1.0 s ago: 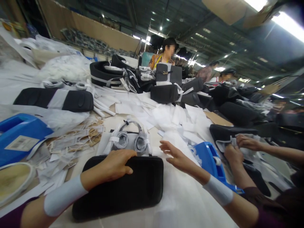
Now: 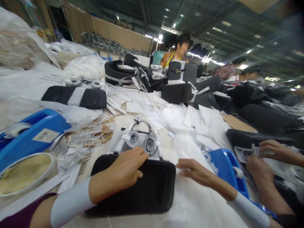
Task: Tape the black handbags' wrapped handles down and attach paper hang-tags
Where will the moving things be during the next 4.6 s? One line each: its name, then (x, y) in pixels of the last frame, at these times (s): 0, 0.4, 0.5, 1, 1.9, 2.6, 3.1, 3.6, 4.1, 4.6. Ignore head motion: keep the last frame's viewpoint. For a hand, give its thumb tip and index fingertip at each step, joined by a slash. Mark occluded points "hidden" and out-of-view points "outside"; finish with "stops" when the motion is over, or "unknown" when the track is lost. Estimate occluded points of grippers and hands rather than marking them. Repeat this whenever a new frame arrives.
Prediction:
small white foam sleeve: (176, 166) (171, 158) (171, 157) (171, 159) (170, 159) hidden hidden hidden hidden hidden
left hand: (139, 173)/(144, 166) (139, 174)/(145, 168) (139, 174)/(145, 167) (139, 175)/(144, 170) (140, 177)/(144, 166) (128, 169)/(135, 153) (113, 156)/(121, 148) (103, 142)/(109, 149) (130, 165)/(128, 160) (126, 155)/(127, 158)
right hand: (179, 172)/(177, 175) (178, 161)/(172, 160) (176, 158)/(171, 157) (168, 163)/(167, 160) (166, 161)/(166, 159) (131, 177)/(132, 157) (133, 177)/(126, 160) (130, 178)/(131, 160) (132, 177)/(131, 155) (131, 165)/(135, 157)

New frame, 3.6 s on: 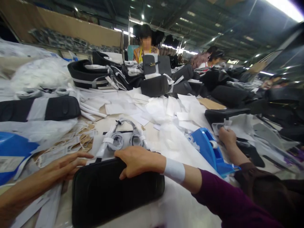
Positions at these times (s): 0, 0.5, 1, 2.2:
black handbag with wrapped handles: (119, 185) (121, 185) (122, 178) (125, 174)
left hand: (82, 154)/(92, 158) (118, 168)/(116, 163) (113, 159)/(115, 162) (130, 131)/(130, 132)
right hand: (119, 180)/(118, 163) (121, 179)/(116, 158) (118, 168)/(122, 159) (196, 205)/(191, 211)

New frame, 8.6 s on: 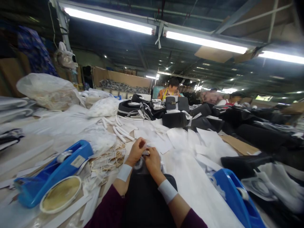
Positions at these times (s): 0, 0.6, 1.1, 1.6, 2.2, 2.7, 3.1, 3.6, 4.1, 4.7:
translucent white wrapping strip: hidden (147, 153) (147, 160) (146, 182) (146, 186) (146, 193) (147, 174) (147, 189) (148, 192) (150, 202)
left hand: (147, 147)/(145, 145) (146, 157)/(146, 153) (148, 157)/(147, 155) (145, 158)/(147, 159) (145, 157)/(147, 158) (143, 184)/(146, 176) (145, 183)/(146, 172) (148, 184)/(149, 173) (145, 203)/(153, 191) (145, 207)/(152, 193)
right hand: (148, 155)/(147, 151) (148, 151)/(146, 152) (150, 160)/(146, 163) (148, 191)/(146, 197) (146, 207)/(148, 212) (143, 222)/(140, 216) unknown

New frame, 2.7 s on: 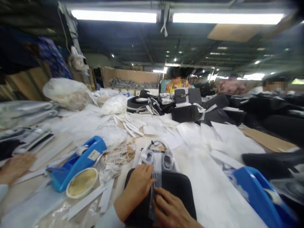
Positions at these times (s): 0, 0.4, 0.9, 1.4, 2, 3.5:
translucent white wrapping strip: (156, 187) (156, 168) (157, 183) (158, 186) (160, 196) (154, 185)
left hand: (152, 178)/(155, 171) (155, 177)/(155, 167) (157, 178)/(158, 167) (155, 197)/(162, 185) (155, 200)/(162, 187) (150, 198)/(157, 188)

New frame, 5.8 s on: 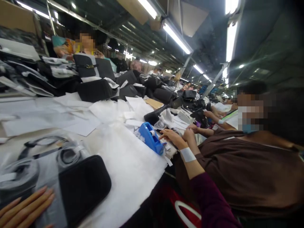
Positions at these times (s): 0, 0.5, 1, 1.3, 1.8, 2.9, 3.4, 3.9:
translucent white wrapping strip: hidden hidden (49, 206) (40, 213) (40, 217) hidden (44, 208) (40, 213)
right hand: (162, 131)/(161, 134) (166, 137)/(167, 135) (164, 156)/(168, 159) (66, 186)/(74, 189) (32, 191)/(44, 189) (162, 135)/(161, 137) (165, 146)/(167, 143) unknown

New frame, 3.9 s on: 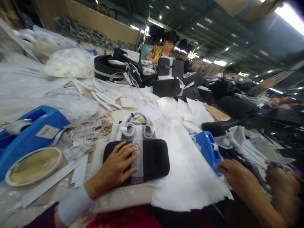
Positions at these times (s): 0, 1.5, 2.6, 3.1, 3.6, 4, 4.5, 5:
left hand: (135, 168)/(141, 156) (136, 167)/(141, 154) (140, 154)/(140, 149) (140, 153)/(140, 149) (139, 154)/(140, 149) (139, 154)/(140, 149) (139, 154)/(140, 145) (139, 153)/(142, 143)

